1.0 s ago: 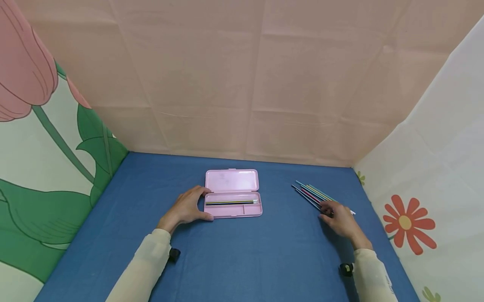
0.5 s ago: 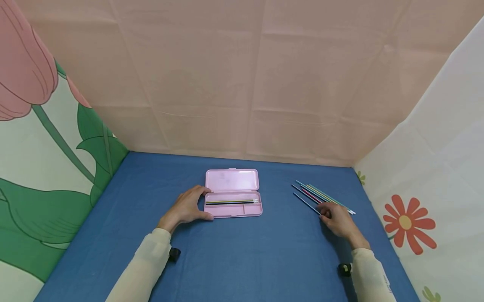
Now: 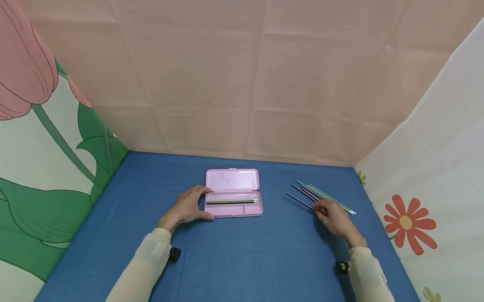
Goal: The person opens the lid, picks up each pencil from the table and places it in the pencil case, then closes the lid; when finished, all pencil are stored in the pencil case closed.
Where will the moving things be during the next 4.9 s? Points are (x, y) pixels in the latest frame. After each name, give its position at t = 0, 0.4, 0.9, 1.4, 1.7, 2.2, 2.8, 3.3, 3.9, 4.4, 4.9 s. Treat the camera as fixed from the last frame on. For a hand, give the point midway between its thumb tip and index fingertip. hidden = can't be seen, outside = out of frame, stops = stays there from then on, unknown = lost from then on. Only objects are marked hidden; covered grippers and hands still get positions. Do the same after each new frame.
dark blue pencil: (309, 206) (292, 204) (267, 201) (248, 199) (241, 197) (233, 199) stops
right hand: (311, 210) (294, 207) (269, 203) (251, 200) (244, 198) (236, 198) (234, 198) (234, 198) (239, 196) (263, 200) (285, 204)

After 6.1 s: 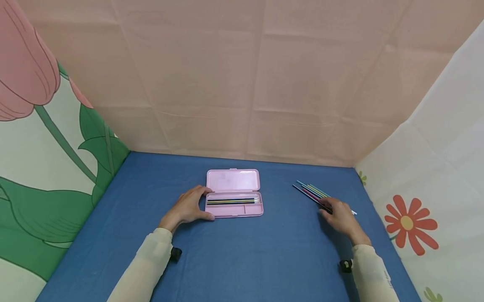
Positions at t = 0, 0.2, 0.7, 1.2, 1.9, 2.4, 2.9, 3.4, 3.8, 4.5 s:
dark blue pencil: (315, 200) (314, 202) (312, 205) (303, 201) (276, 196) (259, 196) (243, 195) (234, 197) stops
right hand: (316, 206) (315, 207) (314, 209) (305, 204) (279, 199) (263, 197) (249, 195) (239, 195) stops

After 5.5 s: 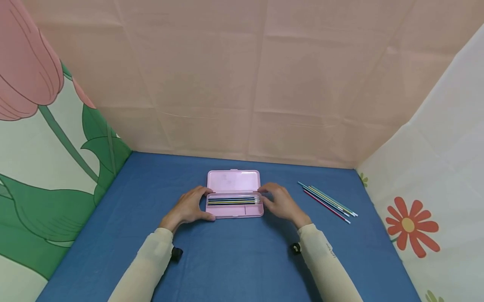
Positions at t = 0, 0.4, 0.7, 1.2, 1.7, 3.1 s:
red pencil: (326, 206) (326, 206) (326, 206) (326, 206) (326, 207) (297, 202)
right hand: (256, 195) (276, 199) (289, 203) (312, 207) (323, 208) (296, 204)

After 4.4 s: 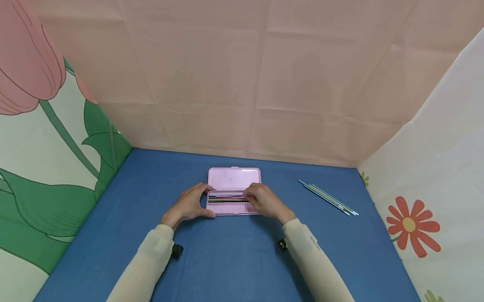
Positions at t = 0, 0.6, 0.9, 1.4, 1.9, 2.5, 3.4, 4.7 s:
right hand: (242, 198) (234, 200) (233, 200) (234, 201) (253, 197) (285, 201) (324, 202) (322, 207)

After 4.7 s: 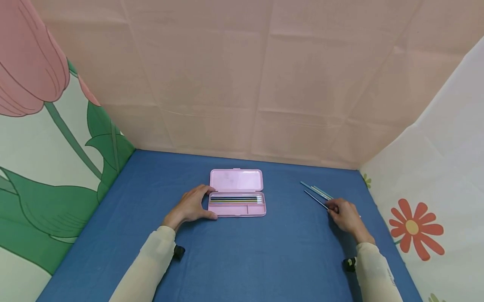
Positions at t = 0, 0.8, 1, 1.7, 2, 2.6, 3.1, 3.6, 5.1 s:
blue and white striped pencil: (326, 206) (305, 200) (296, 199) (263, 198) (247, 199) (236, 198) stops
right hand: (324, 208) (304, 202) (296, 201) (264, 199) (252, 199) (238, 199) (235, 200) (235, 200) (316, 198)

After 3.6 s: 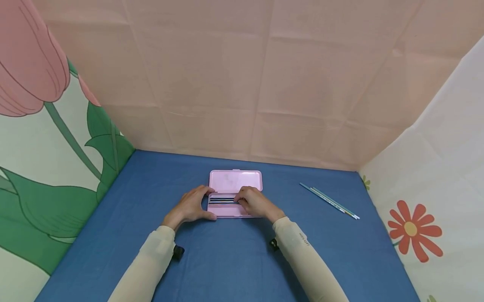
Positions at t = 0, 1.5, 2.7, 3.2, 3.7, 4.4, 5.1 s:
light blue pencil: (323, 198) (323, 198) (321, 201) (320, 201) (309, 198) (269, 196) (235, 198)
right hand: (234, 201) (315, 200) (318, 202) (317, 203) (307, 199) (269, 198) (238, 198)

